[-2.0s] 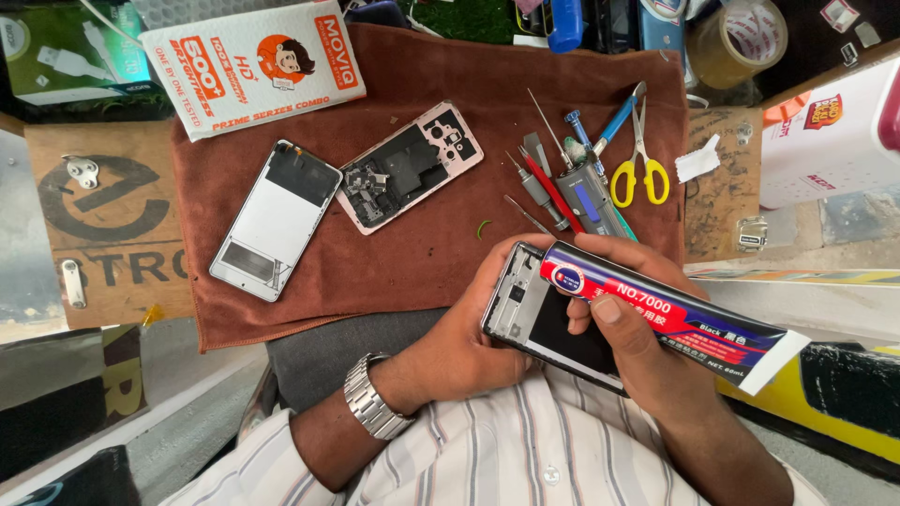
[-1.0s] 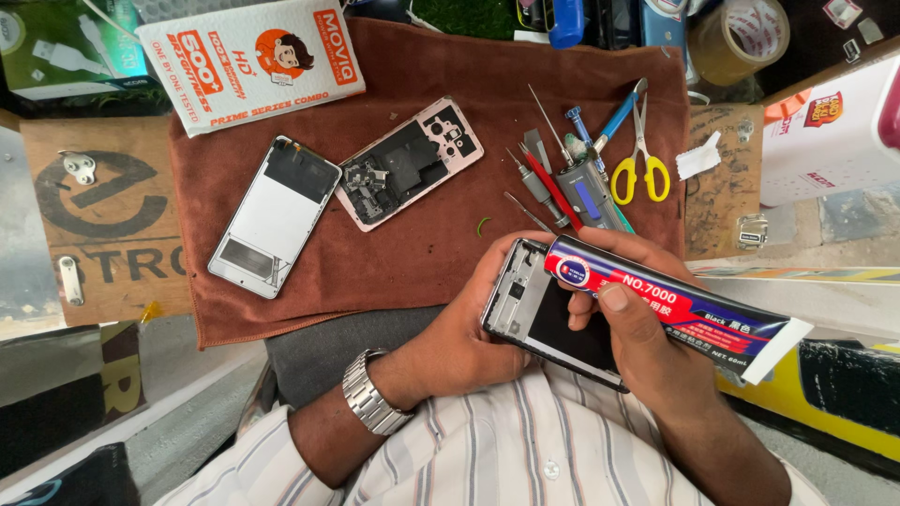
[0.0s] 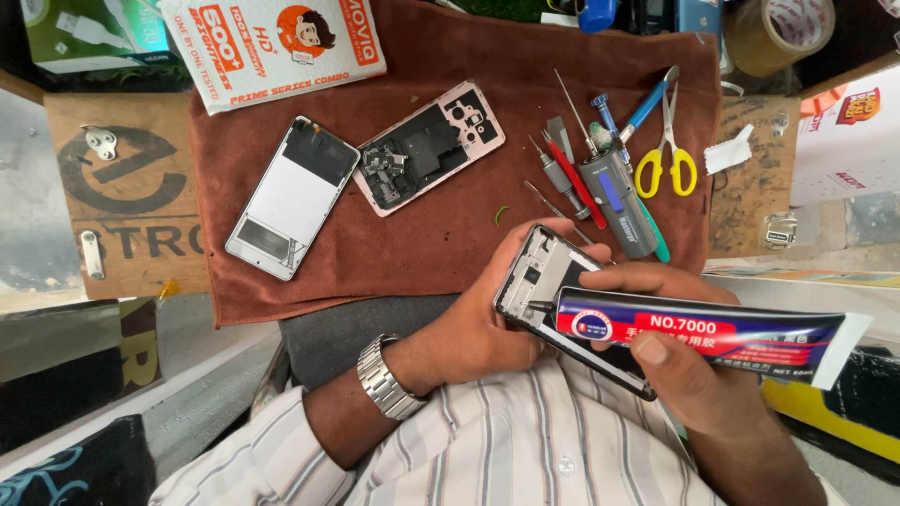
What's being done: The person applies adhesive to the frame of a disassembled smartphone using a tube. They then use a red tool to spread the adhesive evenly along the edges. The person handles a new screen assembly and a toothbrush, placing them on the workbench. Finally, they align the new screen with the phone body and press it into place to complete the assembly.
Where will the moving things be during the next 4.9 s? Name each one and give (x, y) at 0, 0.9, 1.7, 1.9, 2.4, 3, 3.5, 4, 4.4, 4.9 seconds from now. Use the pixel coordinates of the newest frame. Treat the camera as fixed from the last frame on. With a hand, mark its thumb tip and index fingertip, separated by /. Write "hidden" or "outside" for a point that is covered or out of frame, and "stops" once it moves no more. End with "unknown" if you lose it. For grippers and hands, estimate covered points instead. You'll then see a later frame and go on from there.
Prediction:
red and blue adhesive tube: (703, 333) (664, 343) (663, 340) (664, 338) (666, 334) (669, 326) (664, 334) (668, 324) (669, 323) (676, 314)
right hand: (639, 334)/(595, 279) (592, 354)/(562, 292) (589, 344)/(563, 286) (591, 340)/(566, 286) (595, 335)/(570, 280) (606, 323)/(577, 273) (594, 334)/(565, 281) (606, 320)/(579, 270) (609, 319)/(582, 270) (608, 306)/(584, 256)

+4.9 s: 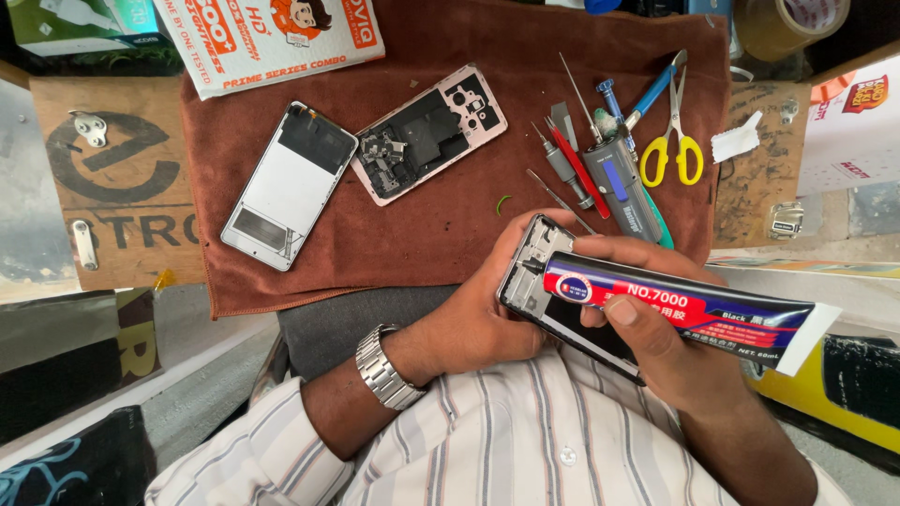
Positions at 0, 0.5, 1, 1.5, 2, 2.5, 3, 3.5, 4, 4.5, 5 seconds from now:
red and blue adhesive tube: (683, 308) (701, 288) (697, 286) (695, 287) (692, 290) (692, 292) (689, 295) (686, 300) (687, 301) (690, 302) (683, 308)
right hand: (613, 299)/(589, 247) (639, 272)/(616, 217) (637, 271)/(611, 216) (637, 271)/(609, 219) (632, 276)/(607, 224) (629, 279)/(606, 227) (625, 280)/(600, 229) (621, 288)/(595, 239) (624, 288)/(599, 237) (624, 291)/(601, 240) (618, 303)/(592, 250)

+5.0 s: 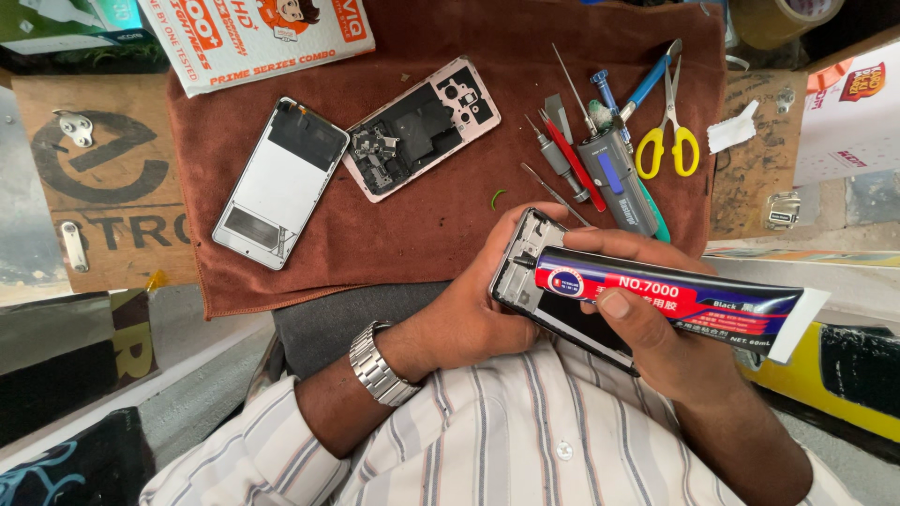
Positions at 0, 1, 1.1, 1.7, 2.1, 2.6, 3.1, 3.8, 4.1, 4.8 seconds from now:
red and blue adhesive tube: (674, 297) (676, 294) (673, 296) (678, 289) (679, 285) (677, 288) (739, 288) (786, 223) (886, 113) (678, 258)
black and silver phone frame: (579, 292) (579, 292) (579, 292) (578, 293) (578, 291) (578, 291) (577, 292) (592, 243) (656, 279) (549, 220)
left hand: (531, 333)/(558, 207) (530, 334)/(558, 210) (531, 333)/(557, 208) (531, 333)/(557, 208) (533, 331)/(557, 207) (529, 332)/(556, 208) (528, 332)/(561, 208) (560, 312)/(536, 168) (529, 200)/(636, 215) (424, 156)/(577, 150)
right hand: (608, 293)/(583, 240) (614, 285)/(589, 238) (607, 288)/(583, 241) (616, 278)/(592, 230) (616, 274)/(589, 227) (615, 277)/(589, 232) (729, 294)/(653, 220) (771, 206)/(757, 150) outside/(821, 77) (641, 251)/(617, 181)

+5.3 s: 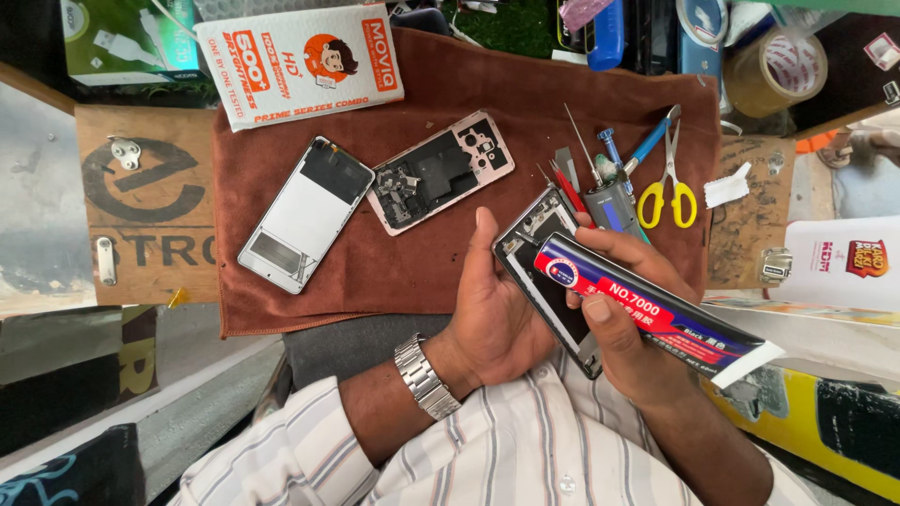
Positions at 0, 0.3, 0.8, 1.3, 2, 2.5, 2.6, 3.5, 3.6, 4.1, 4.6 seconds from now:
red and blue adhesive tube: (647, 306) (644, 302) (640, 343) (647, 311) (639, 307) (638, 308) (635, 309) (630, 311) stops
left hand: (479, 210)/(586, 229) (480, 210)/(589, 223) (471, 204)/(585, 218) (495, 216)/(589, 231) (494, 217)/(578, 244) (496, 214)/(578, 246) (495, 216)/(579, 238) (493, 215)/(588, 226) stops
right hand: (591, 296)/(585, 235) (587, 293)/(583, 237) (574, 340)/(566, 272) (588, 301)/(579, 242) (584, 297)/(576, 242) (584, 299)/(575, 242) (580, 300)/(572, 245) (576, 301)/(568, 249) (574, 301)/(565, 249) (573, 309)/(565, 253) (568, 309)/(560, 254)

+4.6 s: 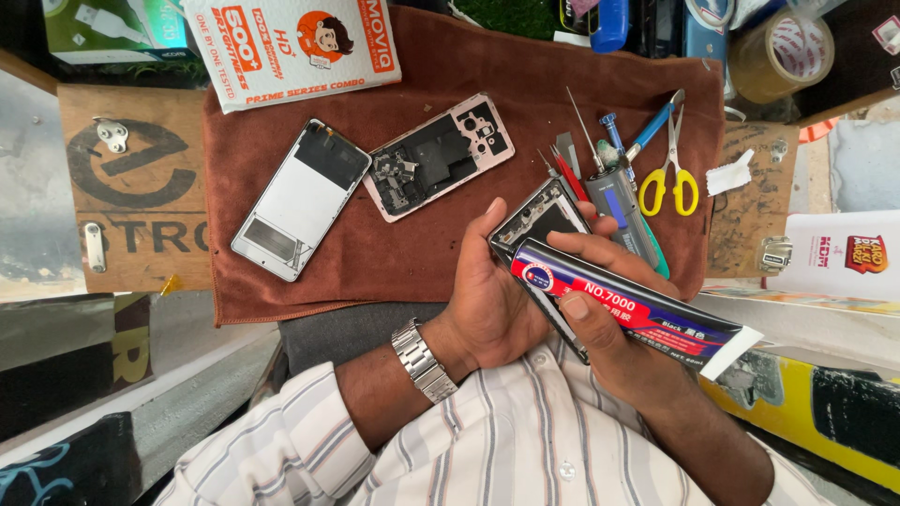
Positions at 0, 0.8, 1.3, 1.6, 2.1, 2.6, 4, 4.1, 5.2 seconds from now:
red and blue adhesive tube: (627, 305) (631, 299) (636, 294) (739, 293) (826, 263) (784, 263) (775, 301) (773, 301) (764, 299)
black and silver phone frame: (561, 273) (561, 269) (561, 269) (545, 259) (536, 281) (569, 313) (591, 318) stops
left hand: (495, 198)/(595, 211) (495, 198)/(594, 210) (494, 203)/(577, 227) (447, 194)/(562, 207) (468, 182)/(562, 209) (538, 233)/(634, 262) (555, 256)/(634, 263) (558, 256)/(635, 265) (557, 254)/(632, 258)
right hand: (570, 298)/(562, 242) (577, 288)/(569, 236) (582, 283)/(573, 227) (695, 266)/(690, 207) (815, 251)/(777, 207) (755, 246)/(725, 191) (707, 274)/(696, 216) stops

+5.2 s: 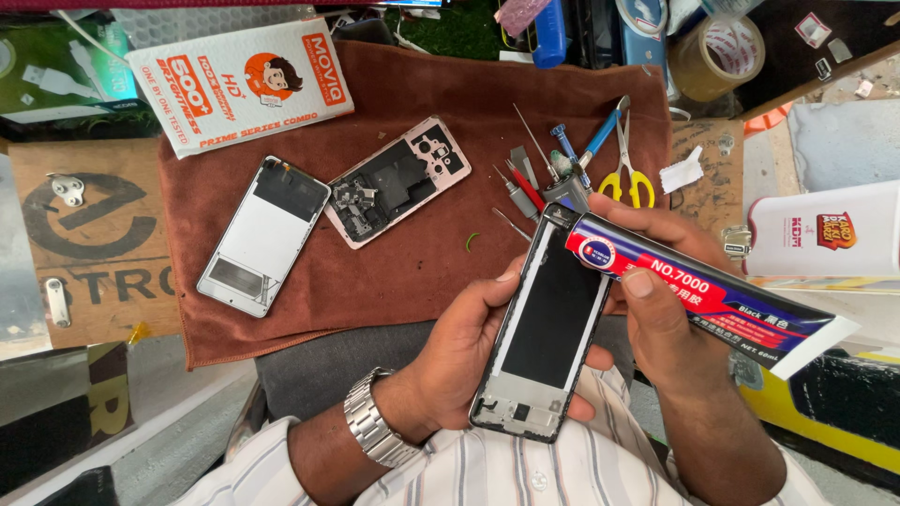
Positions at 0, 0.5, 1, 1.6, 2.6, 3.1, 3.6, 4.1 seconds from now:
red and blue adhesive tube: (699, 288) (699, 289) (698, 291) (696, 294) (688, 300) (681, 301) (676, 302) (673, 302)
left hand: (509, 266)/(581, 261) (510, 267)/(579, 265) (510, 265)/(583, 265) (509, 265)/(584, 265) (455, 244)/(574, 253) (451, 242)/(569, 247) stops
right hand: (638, 272)/(627, 213) (638, 274)/(626, 224) (639, 275)/(623, 228) (636, 277)/(617, 225) (631, 287)/(607, 236) (623, 286)/(600, 237) stops

